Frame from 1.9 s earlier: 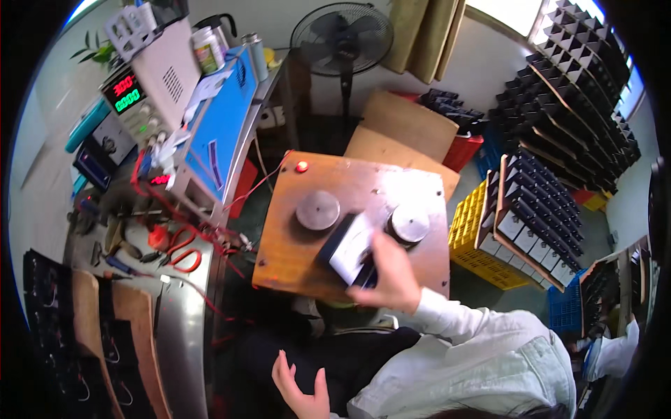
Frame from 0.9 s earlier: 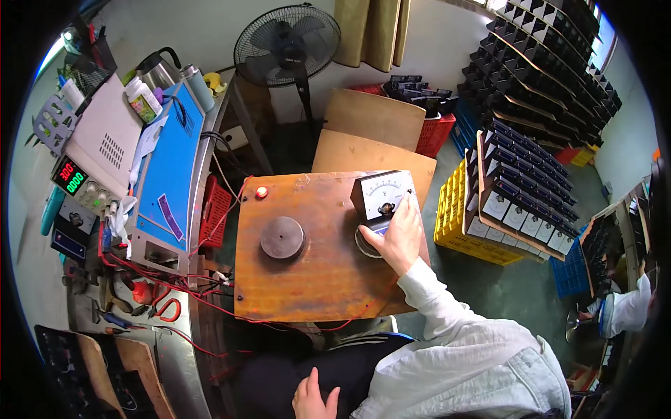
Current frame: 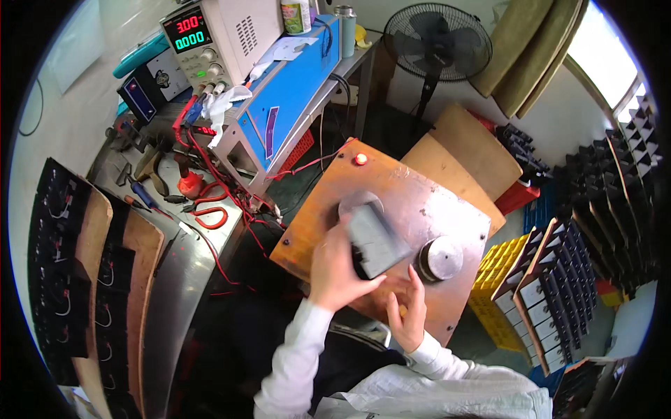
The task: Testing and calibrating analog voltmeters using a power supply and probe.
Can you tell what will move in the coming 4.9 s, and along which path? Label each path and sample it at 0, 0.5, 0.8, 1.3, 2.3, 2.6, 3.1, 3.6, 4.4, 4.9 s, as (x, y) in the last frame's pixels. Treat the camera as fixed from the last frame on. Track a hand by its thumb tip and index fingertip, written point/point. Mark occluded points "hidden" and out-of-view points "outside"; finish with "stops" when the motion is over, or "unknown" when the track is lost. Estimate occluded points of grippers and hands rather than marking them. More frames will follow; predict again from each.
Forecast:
analog voltmeter with black case: (375, 241) (424, 194) (354, 202) (199, 292) (164, 331) (158, 329) (169, 327) (174, 335) outside outside
red alligator clip test lead: hidden hidden hidden hidden (206, 342) (215, 325) (222, 323) (235, 325) (262, 322) (271, 335)
left hand: (374, 273)/(346, 216) (399, 220)/(395, 187) (375, 231)/(351, 204) (213, 333)/(174, 332) (184, 342)/(132, 319) (183, 341)/(124, 317) (191, 341)/(132, 320) (194, 345)/(139, 325) outside unknown
right hand: (386, 300)/(408, 267) (402, 289)/(400, 281) (360, 287)/(354, 274) (226, 278)/(215, 262) (203, 347)/(185, 319) (225, 334)/(216, 319) (222, 329)/(220, 320) (239, 328)/(241, 321) (259, 334)/(263, 328) (265, 346)/(268, 336)

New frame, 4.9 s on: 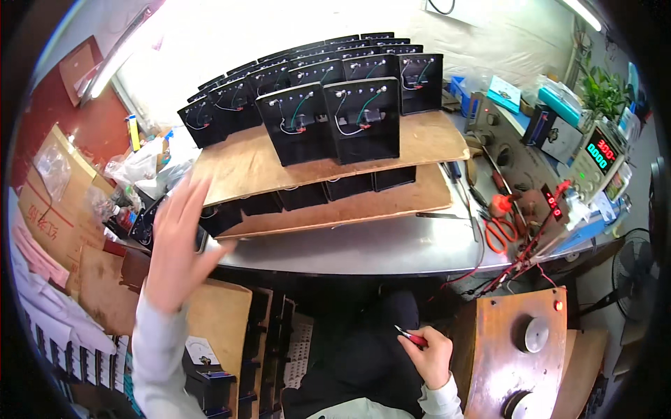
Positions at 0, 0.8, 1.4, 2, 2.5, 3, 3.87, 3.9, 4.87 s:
analog voltmeter with black case: (297, 126) (388, 244) (411, 251) (411, 251) (412, 247) (412, 244) (538, 387) (541, 395) (535, 399)
red alligator clip test lead: (414, 338) (438, 346) (415, 316) (429, 312) (454, 291) (435, 290) hidden hidden hidden
left hand: (221, 248)/(207, 180) (389, 284)/(390, 283) (399, 272)/(389, 207) (398, 269)/(383, 204) (402, 267)/(382, 203) (401, 265)/(382, 199) (415, 360)/(429, 334) (415, 361)/(428, 340) (415, 374)/(418, 371)
right hand: (400, 339)/(411, 336) (427, 346)/(438, 343) (402, 312)/(414, 309) (416, 315)/(429, 310) (445, 292)/(455, 292) (428, 295)/(441, 291) (500, 382)/(539, 392) (512, 389)/(543, 405) (516, 394)/(539, 417)

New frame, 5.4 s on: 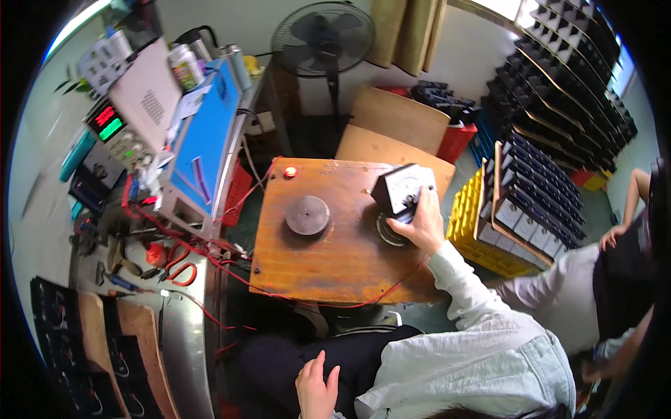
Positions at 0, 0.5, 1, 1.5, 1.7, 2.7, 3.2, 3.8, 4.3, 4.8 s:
analog voltmeter with black case: (399, 193) (362, 192) (199, 365) (201, 379) (205, 384) (208, 374) outside outside stops
analog voltmeter with black case: (86, 393) (86, 393) (86, 393) (86, 393) (86, 393) (86, 393) (86, 393) (86, 393) (88, 382) (195, 383)
red alligator clip test lead: hidden hidden hidden (231, 377) (236, 379) (262, 364) (294, 383) (289, 358) (308, 374) (288, 336)
left hand: (333, 365)/(320, 352) (293, 386)/(268, 380) (218, 390)/(164, 406) (217, 397)/(162, 399) (220, 401)/(165, 403) (225, 398)/(186, 410) unknown
right hand: (391, 221)/(423, 187) (356, 229)/(370, 191) (230, 387)/(179, 359) (240, 382)/(208, 359) (246, 383)/(227, 366) (266, 374)/(255, 366) (299, 394)/(290, 389) (290, 369)/(287, 362) (312, 382)/(298, 374) (288, 347)/(282, 337)

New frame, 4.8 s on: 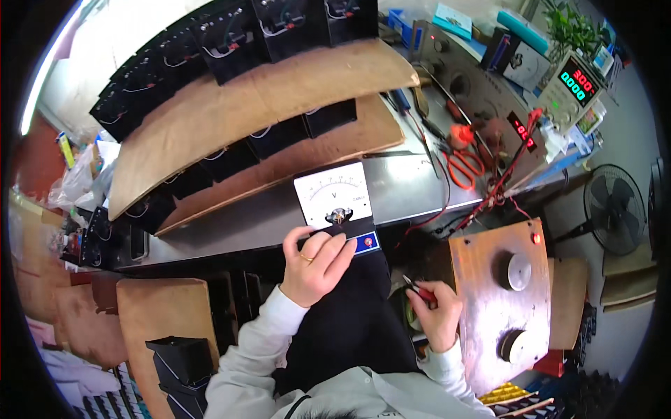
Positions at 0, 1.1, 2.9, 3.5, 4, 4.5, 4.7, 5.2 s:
analog voltmeter with black case: (338, 207) (337, 213) (531, 341) (531, 340) (537, 301) (540, 253) (527, 256) (358, 216)
red alligator clip test lead: (424, 293) (386, 258) hidden hidden hidden hidden hidden (388, 261)
black alligator clip test lead: hidden (340, 270) hidden hidden hidden hidden hidden (357, 270)
left hand: (347, 257)/(352, 243) (330, 235)/(293, 169) (410, 349)/(511, 342) (421, 410)/(536, 364) (344, 291)/(347, 303) (309, 290)/(311, 285) (343, 289)/(332, 270) (343, 240)/(314, 169)
right hand: (410, 296)/(420, 288) (381, 262)/(392, 258) (511, 337)/(540, 356) (511, 337)/(539, 357) (513, 304)/(548, 317) (522, 259)/(552, 265) (499, 258)/(539, 261) (367, 261)/(402, 218)

